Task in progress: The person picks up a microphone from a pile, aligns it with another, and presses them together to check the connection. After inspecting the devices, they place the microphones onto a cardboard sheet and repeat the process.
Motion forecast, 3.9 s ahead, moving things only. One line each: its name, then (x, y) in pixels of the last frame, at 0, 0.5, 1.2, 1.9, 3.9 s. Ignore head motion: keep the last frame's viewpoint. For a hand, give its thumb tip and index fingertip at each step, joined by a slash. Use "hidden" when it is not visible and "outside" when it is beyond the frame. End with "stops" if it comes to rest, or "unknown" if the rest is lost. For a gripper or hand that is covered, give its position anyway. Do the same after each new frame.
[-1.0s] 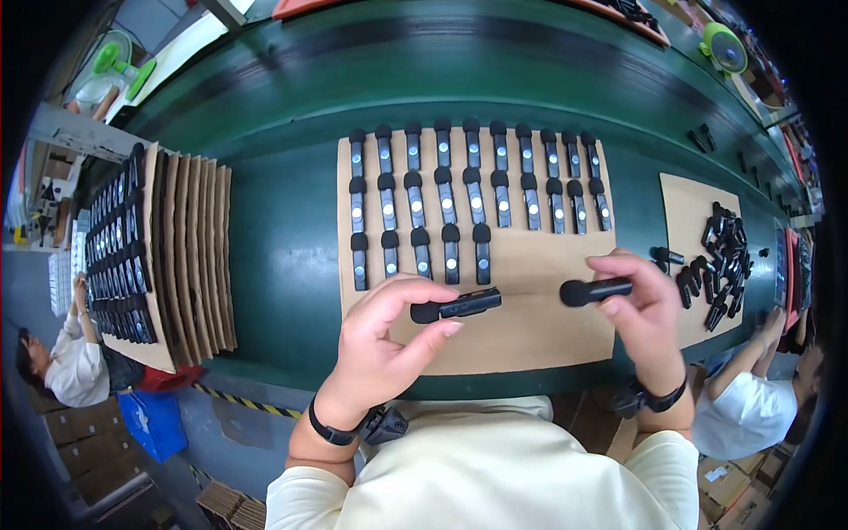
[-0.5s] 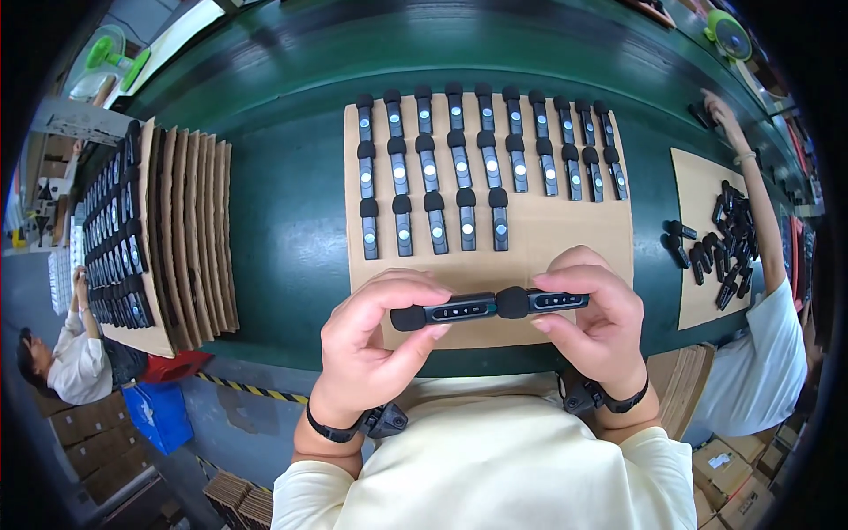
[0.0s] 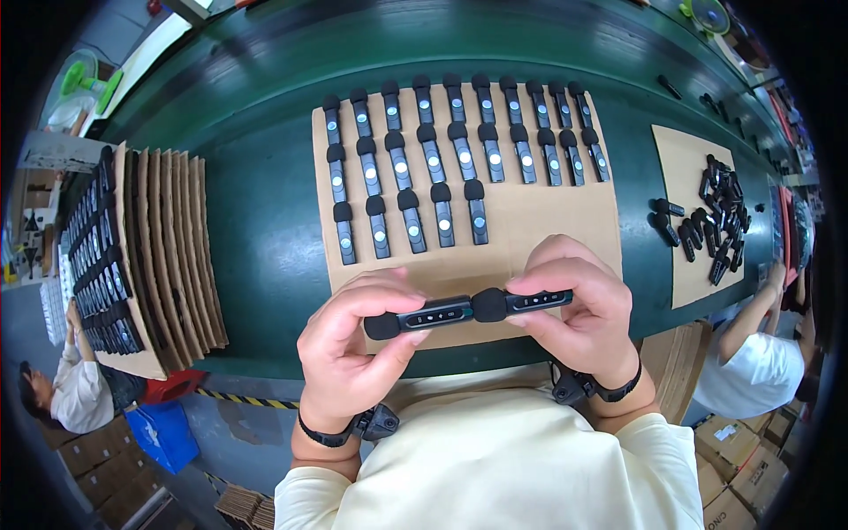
black clip-on microphone: (419, 318) (422, 310) (471, 289) (512, 223) (509, 215)
black clip-on microphone: (522, 302) (521, 298) (494, 287) (541, 227) (537, 216)
left hand: (424, 328)/(415, 303) (428, 321)/(422, 294) (455, 296)/(462, 269) (512, 282)/(519, 264) (505, 289)/(515, 257)
right hand: (508, 316)/(510, 283) (519, 314)/(522, 286) (509, 290)/(495, 265) (561, 261)/(556, 246) unknown

